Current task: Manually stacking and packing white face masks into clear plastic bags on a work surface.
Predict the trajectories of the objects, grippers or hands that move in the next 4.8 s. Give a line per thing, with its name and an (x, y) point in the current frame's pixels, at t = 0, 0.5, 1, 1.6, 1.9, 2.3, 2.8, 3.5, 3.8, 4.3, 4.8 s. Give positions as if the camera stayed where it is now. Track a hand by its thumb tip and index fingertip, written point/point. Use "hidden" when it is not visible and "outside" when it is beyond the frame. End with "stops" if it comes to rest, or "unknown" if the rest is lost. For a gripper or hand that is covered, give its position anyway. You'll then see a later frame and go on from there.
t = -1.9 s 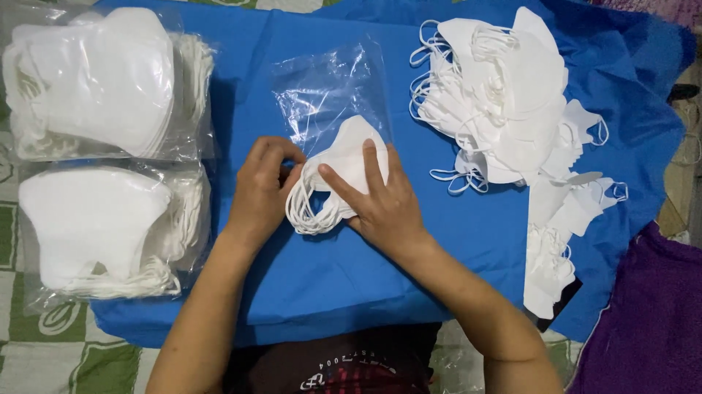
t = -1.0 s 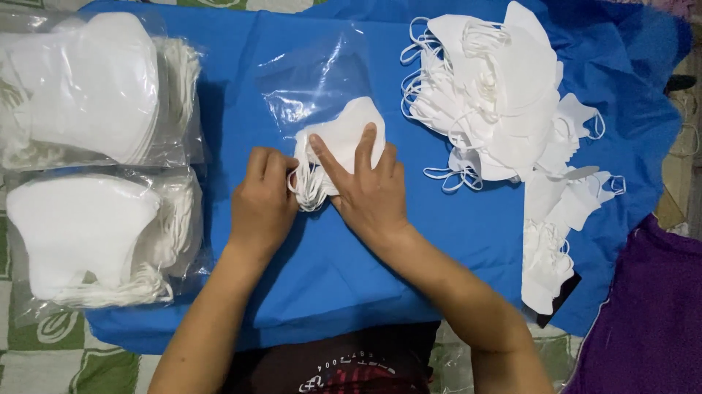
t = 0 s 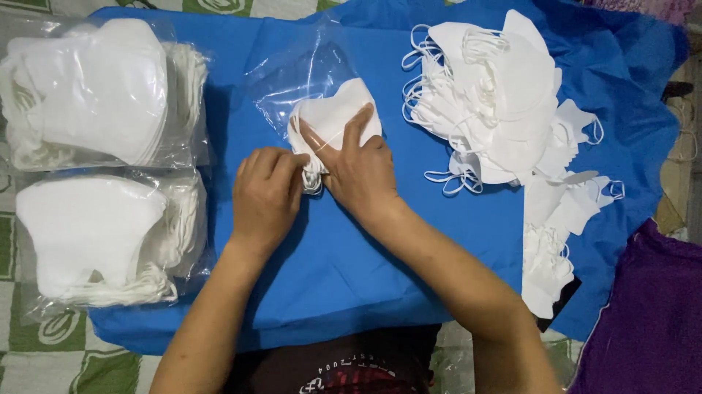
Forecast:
stack of white face masks: (335, 129) (334, 136) (337, 128) (345, 133) (341, 114) (347, 80) (348, 84) (363, 98) (366, 103) (361, 102) (352, 108)
clear plastic bag: (305, 85) (304, 89) (304, 82) (315, 90) (330, 91) (344, 77) (348, 81) (359, 95) (361, 97) (357, 100) (346, 111)
left hand: (295, 164)/(304, 163) (290, 166)/(299, 161) (349, 178)/(353, 126) (356, 178)/(344, 126) (356, 153)/(342, 102) (350, 125)/(351, 73) (320, 147)/(311, 111) (322, 133)/(329, 106) (344, 155)/(342, 117) (336, 154)/(331, 129) (318, 160)/(320, 149)
right hand: (325, 165)/(295, 118) (346, 168)/(314, 137) (352, 165)/(335, 127) (388, 129)/(383, 125) (392, 139)/(386, 139) (396, 141)/(388, 141) (337, 172)/(325, 149) (351, 188)/(330, 166) (350, 188)/(333, 173) (355, 194)/(334, 179) (374, 191)/(354, 186)

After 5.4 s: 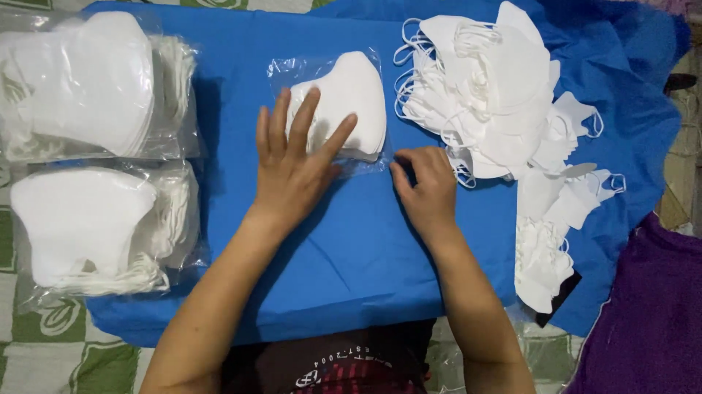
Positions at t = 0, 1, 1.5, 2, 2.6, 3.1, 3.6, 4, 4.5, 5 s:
left hand: (339, 157)/(354, 118) (357, 148)/(370, 112) (354, 142)/(366, 110) (366, 157)/(378, 110) (358, 140)/(370, 103) (345, 138)/(366, 104) (354, 174)/(354, 171) (341, 171)/(337, 177) (316, 174)/(318, 173) (300, 174)/(304, 172)
right hand: (392, 161)/(396, 154) (392, 171)/(397, 163) (387, 170)/(389, 175) (382, 176)/(384, 179) (389, 167)/(387, 157) (381, 178)/(376, 178) (377, 185)/(373, 184) stops

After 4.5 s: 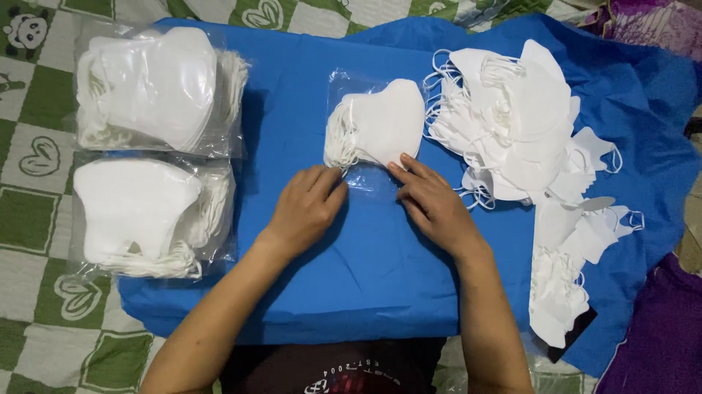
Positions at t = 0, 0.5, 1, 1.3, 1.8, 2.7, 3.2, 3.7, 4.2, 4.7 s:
stack of white face masks: (377, 125) (379, 126) (382, 129) (381, 130) (374, 134) (376, 141) (355, 201) (128, 257) (128, 221) (126, 223)
clear plastic bag: (375, 127) (376, 127) (379, 127) (378, 126) (372, 131) (373, 137) (350, 200) (120, 259) (125, 220) (127, 223)
left hand: (343, 185)/(344, 184) (329, 184)/(332, 181) (329, 169)/(332, 168) (331, 155)/(328, 159) (325, 157)/(314, 144) (328, 160)/(320, 160) (325, 208)/(292, 144) (59, 271)/(24, 226) (66, 215)/(55, 181) unknown
right hand: (400, 197)/(399, 201) (403, 198)/(400, 200) (415, 183)/(407, 180) (418, 165)/(412, 161) (430, 166)/(435, 154) (406, 172)/(412, 172) (400, 219)/(405, 216) (377, 198)/(367, 189) (381, 196)/(372, 186) (378, 199)/(369, 191)

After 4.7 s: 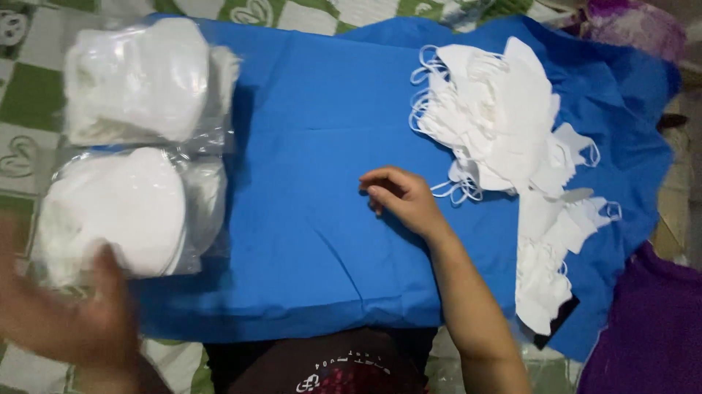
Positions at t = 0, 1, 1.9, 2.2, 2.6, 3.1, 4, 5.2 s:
white face mask: (513, 123) (512, 116) (498, 122) (511, 115) (507, 134) (491, 140) (492, 149) (379, 157)
right hand: (372, 188)/(364, 181) (503, 134)/(516, 115) (497, 136)/(500, 125) (532, 139)/(528, 133) (535, 145)/(534, 138) (524, 145)/(523, 138) (530, 152)/(529, 142) (373, 206)/(376, 188)

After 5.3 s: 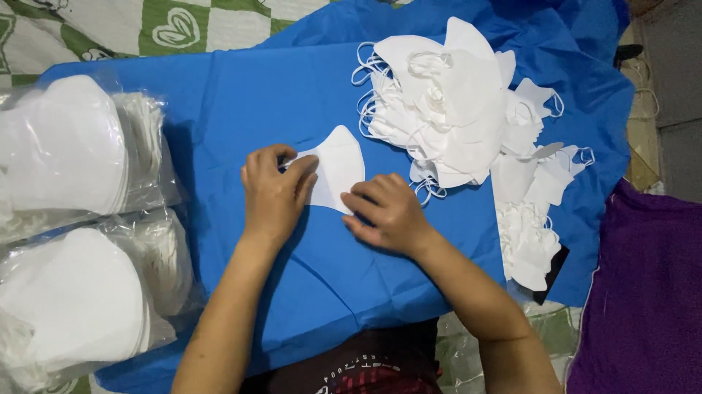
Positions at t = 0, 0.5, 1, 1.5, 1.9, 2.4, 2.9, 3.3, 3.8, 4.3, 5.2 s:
white face mask: (466, 91) (466, 91) (458, 100) (335, 178) (328, 168) (329, 171) (330, 171) (329, 172) (330, 172) hidden hidden
white face mask: hidden hidden hidden hidden hidden (469, 91) (469, 91) (474, 89) (452, 102) (323, 166) (328, 172)
left hand: (310, 174)/(311, 161) (303, 171)/(306, 162) (301, 173)/(304, 167) (299, 194)/(287, 129) (273, 163)/(272, 152) (290, 169)/(284, 155) (292, 171)/(292, 170) (292, 171)/(291, 171) (306, 171)/(287, 148) (294, 181)/(278, 145) (288, 175)/(287, 159)
right hand: (341, 215)/(343, 200) (473, 125)/(491, 100) (488, 116)/(484, 108) (371, 231)/(374, 212) (346, 207)/(344, 201) (345, 211)/(340, 203) (493, 118)/(500, 107) (460, 107)/(506, 95) (459, 129)/(476, 101) (359, 173)/(350, 150) (435, 114)/(438, 92)

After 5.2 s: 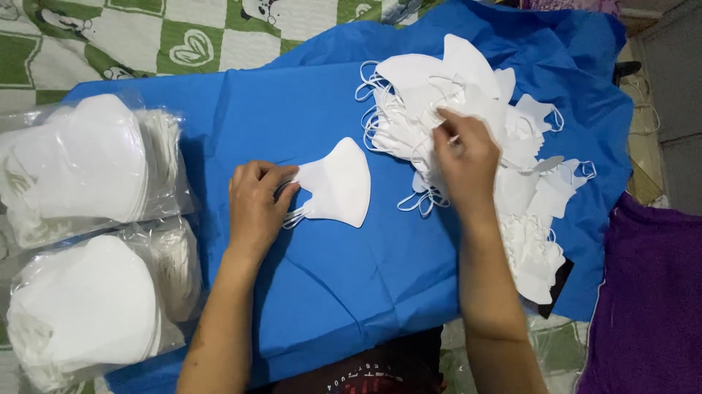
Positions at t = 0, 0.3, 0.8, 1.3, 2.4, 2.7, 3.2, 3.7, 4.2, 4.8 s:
white face mask: hidden hidden hidden (531, 90) (484, 154) (487, 148) (400, 206) (323, 183) (322, 178) (327, 178)
loose pile of white face masks: (439, 118) (442, 119) (446, 156) (439, 152) stops
left hand: (296, 186)/(295, 172) (294, 184)/(295, 167) (280, 178)/(279, 167) (287, 181)/(277, 154) (288, 182)/(276, 159) (293, 183)/(276, 157) (351, 251)/(322, 152) (271, 182)/(265, 167) (266, 185)/(263, 168) (287, 181)/(273, 159)
right hand: (437, 129)/(439, 109) (424, 98)/(438, 57) (494, 108)/(508, 87) (570, 89)/(571, 87) (499, 160)/(512, 142) (514, 154)/(522, 152) (446, 199)/(466, 192) (362, 182)/(355, 162) (356, 178)/(350, 161) (481, 104)/(494, 89)

